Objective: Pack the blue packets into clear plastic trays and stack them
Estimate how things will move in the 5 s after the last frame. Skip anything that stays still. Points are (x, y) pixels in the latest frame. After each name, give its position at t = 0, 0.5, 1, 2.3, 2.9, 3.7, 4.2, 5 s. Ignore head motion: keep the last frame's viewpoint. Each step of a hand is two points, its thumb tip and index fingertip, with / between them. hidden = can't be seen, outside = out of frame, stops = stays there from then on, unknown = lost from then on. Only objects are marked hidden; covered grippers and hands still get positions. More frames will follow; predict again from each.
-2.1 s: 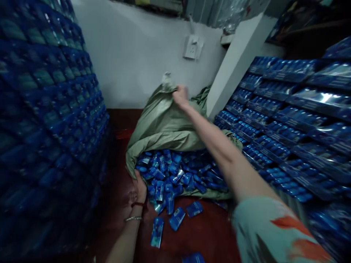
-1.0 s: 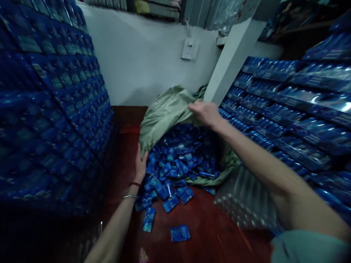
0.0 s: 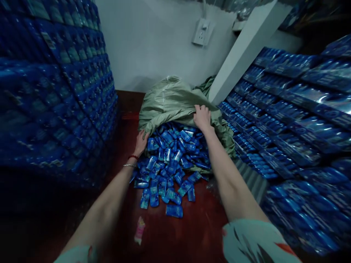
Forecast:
clear plastic tray: (93, 214) (93, 214) (86, 232) outside outside outside stops
blue packet: hidden hidden hidden hidden (124, 194) (109, 219) (106, 214) (102, 217)
blue packet: hidden hidden hidden hidden hidden (115, 236) (115, 236) (152, 232)
left hand: (148, 132)/(147, 129) (130, 175)/(134, 163) (69, 247)/(61, 235) (134, 225)/(133, 203) (129, 193)/(130, 186) (97, 234)/(98, 225) (102, 230)/(111, 209) (96, 233)/(113, 213)
right hand: (194, 112)/(193, 108) (186, 144)/(189, 138) (171, 153)/(175, 145) (177, 222)/(175, 206) (158, 251)/(151, 236) (122, 229)/(117, 226) (120, 237)/(116, 217) (157, 234)/(150, 227)

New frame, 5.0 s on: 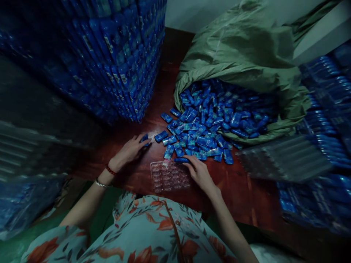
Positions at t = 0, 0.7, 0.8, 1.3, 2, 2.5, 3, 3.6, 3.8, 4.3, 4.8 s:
blue packet: (145, 140) (156, 157) (157, 161) (163, 162) (171, 163) (179, 177) hidden hidden hidden hidden hidden
blue packet: (182, 160) (170, 160) (168, 161) (171, 160) (174, 161) stops
blue packet: hidden hidden hidden hidden (163, 137) (163, 137) (163, 136) (153, 143) (154, 159) (160, 163) (162, 161)
left hand: (140, 148)/(151, 141) (152, 157)/(152, 153) (154, 163)/(158, 160) (153, 169)/(164, 165) (171, 159)/(168, 159) (174, 175)/(174, 174) (159, 138)/(158, 132) (152, 145)/(152, 143) (152, 159)/(152, 152) (157, 167)/(158, 157) (153, 164)/(161, 159)
right hand: (185, 163)/(180, 157) (178, 165)/(171, 160) (176, 165)/(170, 160) (175, 165)/(169, 159) (171, 167)/(170, 161) (178, 179)/(176, 174) (220, 226)/(218, 226) (179, 154)/(181, 146) (179, 156)/(180, 147) (173, 175)/(173, 165) (174, 172)/(173, 163)

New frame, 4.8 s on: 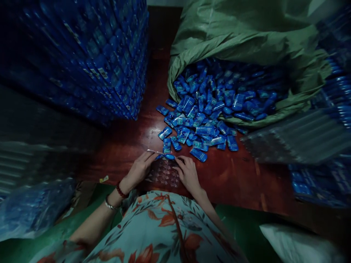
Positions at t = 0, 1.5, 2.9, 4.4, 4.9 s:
blue packet: (159, 156) (163, 142) stops
blue packet: hidden hidden (158, 176) (164, 147) (163, 147)
blue packet: hidden (175, 135) (170, 162) (172, 149) (172, 149)
left hand: (151, 160)/(160, 154) (162, 140)/(167, 142) (154, 176)/(160, 172) (161, 151)/(165, 150) (162, 151)/(167, 149)
right hand: (175, 166)/(173, 156) (176, 141)/(170, 135) (183, 170)/(175, 162) (167, 168)/(163, 163) (162, 171)/(161, 165)

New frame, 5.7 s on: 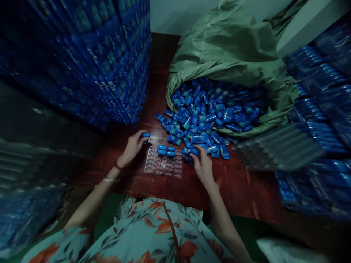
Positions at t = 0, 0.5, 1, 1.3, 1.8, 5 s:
blue packet: (146, 136) (160, 158) (161, 157) (154, 156) stops
blue packet: (191, 151) (170, 159) (168, 156) (164, 159) stops
left hand: (148, 138)/(149, 134) (157, 161)/(163, 157) (160, 163)/(164, 160) (168, 142)/(169, 143) (168, 140)/(167, 137) unknown
right hand: (192, 154)/(192, 146) (176, 164)/(171, 160) (176, 162)/(170, 155) (181, 140)/(179, 134) (185, 137)/(185, 135) unknown

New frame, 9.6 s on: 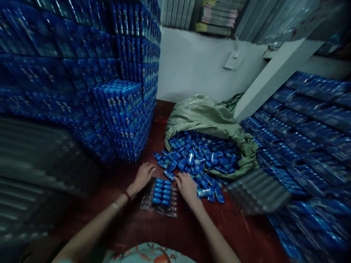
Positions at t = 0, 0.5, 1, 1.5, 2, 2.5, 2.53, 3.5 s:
blue packet: hidden (155, 165) (142, 212) (154, 210) stops
blue packet: (169, 175) (171, 177) (182, 207) (164, 211) stops
blue packet: hidden (157, 156) (157, 156) (157, 156) (157, 156) (157, 159) (157, 159) (148, 170)
blue packet: hidden hidden hidden hidden (171, 167) (166, 171) (166, 171) (183, 190)
left hand: (154, 171)/(155, 170) (154, 167)/(156, 164) (140, 214)/(143, 205) (153, 217)/(159, 214) (152, 190)/(157, 184) (157, 159)/(156, 155) (157, 160)/(155, 156) (143, 172)/(151, 168)
right hand: (174, 181)/(175, 180) (173, 179)/(173, 174) (186, 206)/(184, 202) (167, 217)/(161, 213) (175, 193)/(170, 187) (171, 171)/(169, 166) (171, 172)/(169, 167) (182, 191)/(181, 185)

